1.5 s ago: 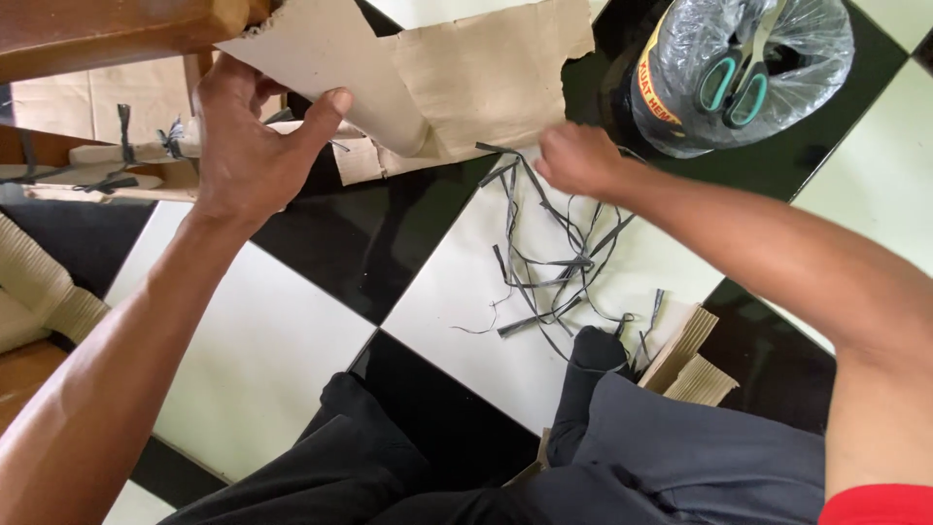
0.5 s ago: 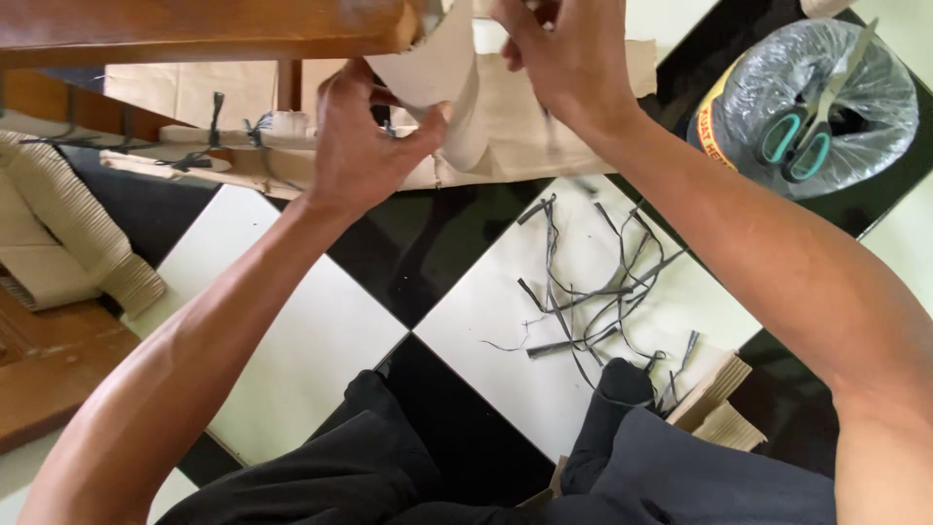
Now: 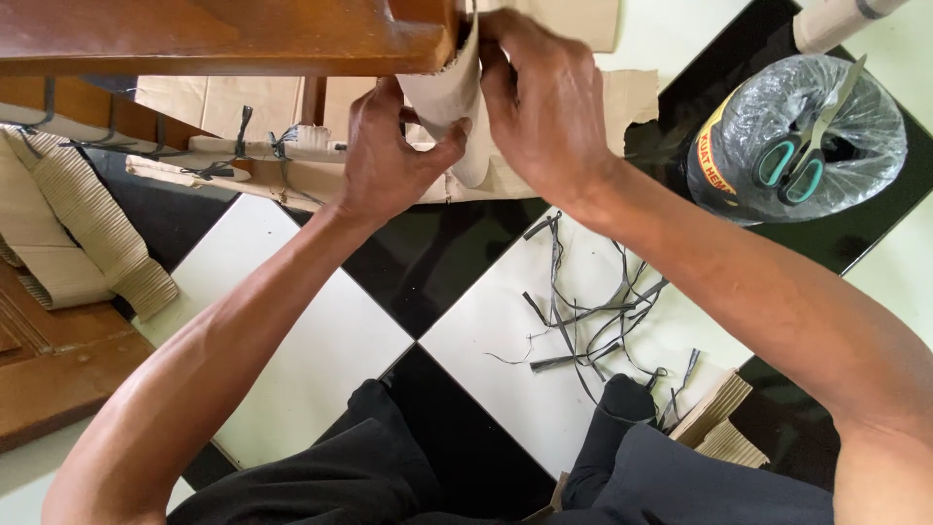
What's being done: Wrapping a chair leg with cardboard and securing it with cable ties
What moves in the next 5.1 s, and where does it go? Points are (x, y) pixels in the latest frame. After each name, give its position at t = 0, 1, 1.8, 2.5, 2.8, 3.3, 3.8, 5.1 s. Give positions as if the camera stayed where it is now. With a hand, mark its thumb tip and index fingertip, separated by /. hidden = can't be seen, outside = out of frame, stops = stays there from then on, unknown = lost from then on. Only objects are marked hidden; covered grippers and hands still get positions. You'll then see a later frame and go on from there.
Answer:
black plastic tie strip: (585, 116) (651, 107) (459, 120) (448, 167) (430, 149) (405, 136) (413, 144) (447, 104)
left hand: (461, 128)/(440, 86) (461, 126)/(434, 83) (455, 123)/(429, 151) (437, 126)/(428, 143) (443, 157)/(430, 154) (431, 153)/(414, 181) (373, 122)/(392, 107) (423, 126)/(425, 125)
right hand: (503, 63)/(473, 28) (439, 133)/(452, 51) (495, 122)/(484, 112) (462, 119)/(445, 113) (450, 122)/(454, 112) (434, 144)/(421, 114) (441, 141)/(434, 147) (488, 113)/(508, 128)

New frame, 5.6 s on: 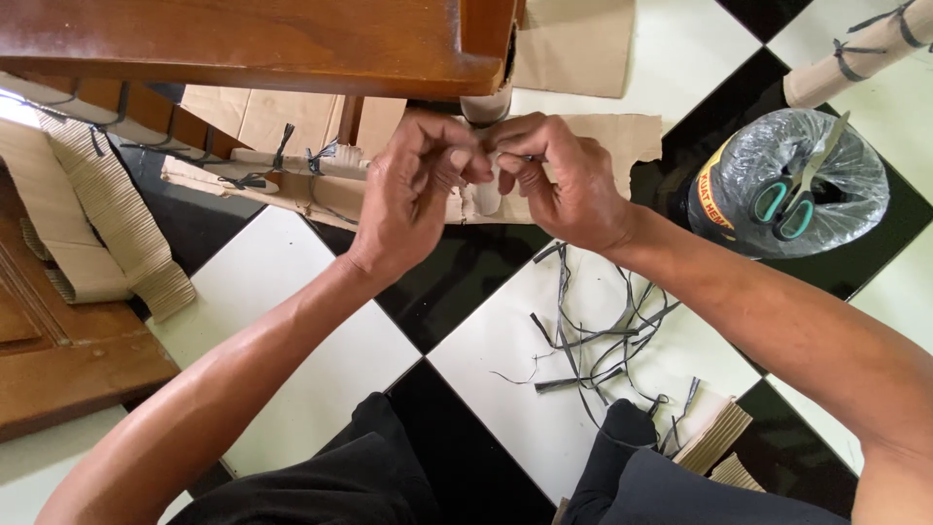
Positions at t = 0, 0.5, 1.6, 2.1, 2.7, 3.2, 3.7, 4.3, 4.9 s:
black plastic tie strip: (488, 149) (476, 135) (488, 124) (492, 125) (496, 129) (490, 127) (488, 126) (480, 128) (478, 133)
left hand: (460, 148)/(469, 143) (443, 131)/(459, 145) (469, 149)/(468, 144) (480, 137)/(489, 145) (497, 138)/(498, 140) (486, 151)/(489, 136) (489, 146)/(492, 140) (484, 150)/(491, 152) (449, 146)/(470, 137)
right hand: (497, 151)/(499, 155) (516, 142)/(529, 155) (506, 137)/(513, 140) (510, 132)/(515, 135) (489, 169)/(485, 180) (500, 142)/(515, 120) (530, 133)/(511, 122) (498, 122)/(501, 119) (491, 136)/(489, 125)

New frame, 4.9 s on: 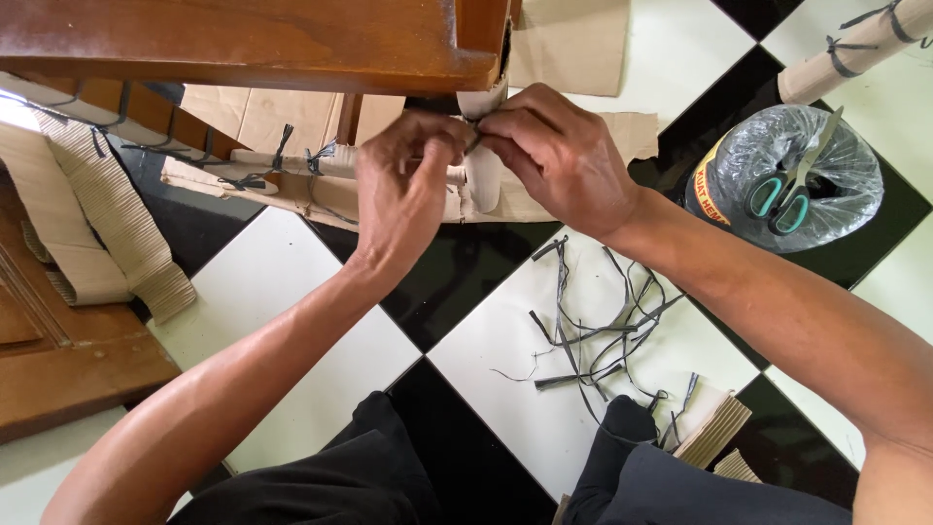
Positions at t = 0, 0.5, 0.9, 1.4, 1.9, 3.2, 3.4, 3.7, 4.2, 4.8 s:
black plastic tie strip: (475, 136) (481, 123) (476, 120) (491, 123) stops
black plastic tie strip: (560, 254) (560, 254) (560, 254) (560, 254) (560, 254) (556, 220) (532, 164) (514, 160) (534, 147) (514, 131)
left hand: (446, 149)/(467, 140) (481, 143)/(473, 135) (475, 152)/(470, 147) (466, 152)/(463, 143) (435, 159)/(433, 130) (412, 159)/(416, 139) (427, 130)/(432, 106) (444, 120)/(455, 124) (440, 115)/(451, 109) (415, 182)/(415, 182)
right hand: (488, 139)/(486, 128) (493, 134)/(497, 135) (482, 136)/(495, 140) (517, 106)/(525, 119) (575, 115)/(573, 113) (554, 202)/(554, 212) (521, 108)/(525, 111) (491, 83)/(488, 84) (499, 90)/(483, 81) (553, 157)/(517, 150)

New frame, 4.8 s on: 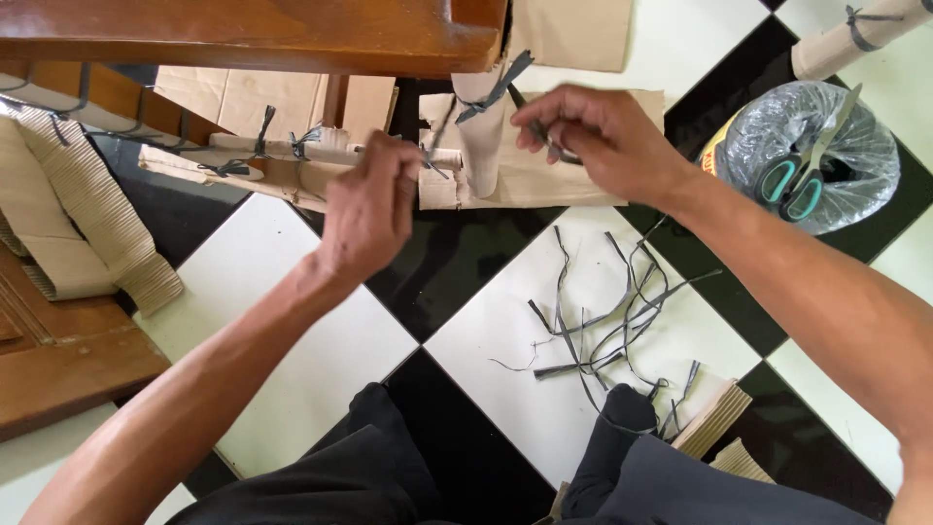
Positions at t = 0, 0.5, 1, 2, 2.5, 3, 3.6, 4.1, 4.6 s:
black plastic tie strip: (518, 105) (509, 162) (470, 168) (493, 145) (490, 157) (492, 135) (494, 130) (487, 126) (496, 129)
left hand: (410, 160)/(411, 160) (449, 191)/(448, 197) (491, 211)/(487, 209) (482, 147)/(486, 161) (480, 163)/(474, 168) (456, 144)/(450, 140) (436, 123)/(435, 137) (465, 130)/(457, 135) (482, 142)/(488, 143)
right hand: (558, 134)/(519, 126) (515, 158)/(495, 158) (480, 159)/(463, 152) (493, 149)/(499, 160) (497, 154)/(507, 158) (548, 137)/(531, 134) (528, 125)/(539, 108) (507, 129)/(509, 133) (523, 140)/(506, 146)

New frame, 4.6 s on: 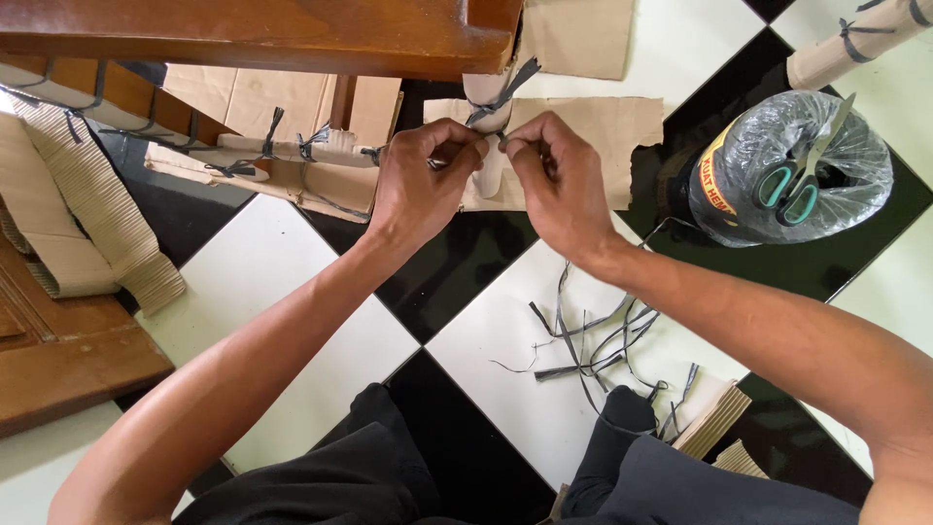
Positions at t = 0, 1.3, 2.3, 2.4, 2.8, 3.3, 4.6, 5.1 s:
black plastic tie strip: (652, 233) (652, 233) (652, 233) (652, 233) (652, 233) (652, 233) (652, 233) (662, 254)
left hand: (480, 148)/(485, 150) (486, 147)/(488, 148) (477, 153)/(476, 144) (483, 155)/(480, 143) (483, 153)/(482, 151) (465, 138)/(466, 141) (435, 173)/(432, 162) (434, 176)/(429, 166)
right hand: (519, 146)/(503, 152) (488, 155)/(484, 176) (502, 142)/(487, 158) (503, 142)/(487, 158) (504, 143)/(489, 163) (522, 128)/(504, 154) (589, 232)/(595, 233) (620, 245)/(654, 266)

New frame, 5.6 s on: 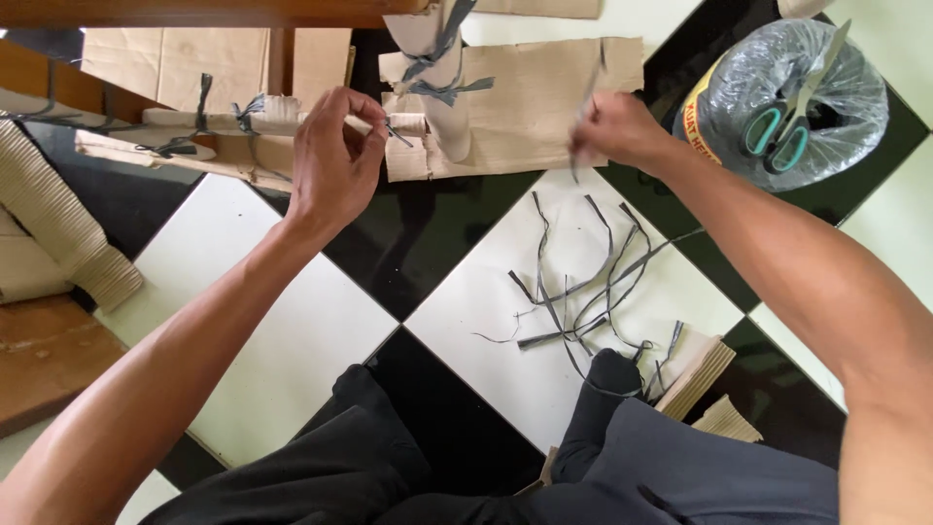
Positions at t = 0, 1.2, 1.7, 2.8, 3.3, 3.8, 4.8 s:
black plastic tie strip: (588, 105) (436, 52) (447, 122) (426, 139) (429, 146) (422, 140) (430, 111)
left hand: (380, 129)/(376, 122) (395, 91)/(406, 96) (399, 136)/(404, 142) (416, 153)/(423, 162) (427, 142)/(423, 136) (435, 126)/(441, 148) (376, 105)/(373, 112)
right hand: (569, 133)/(575, 137) (470, 58)/(471, 60) (494, 136)/(466, 127) (429, 141)/(422, 140) (444, 136)/(453, 139) (442, 134)/(454, 145) (476, 107)/(487, 112)

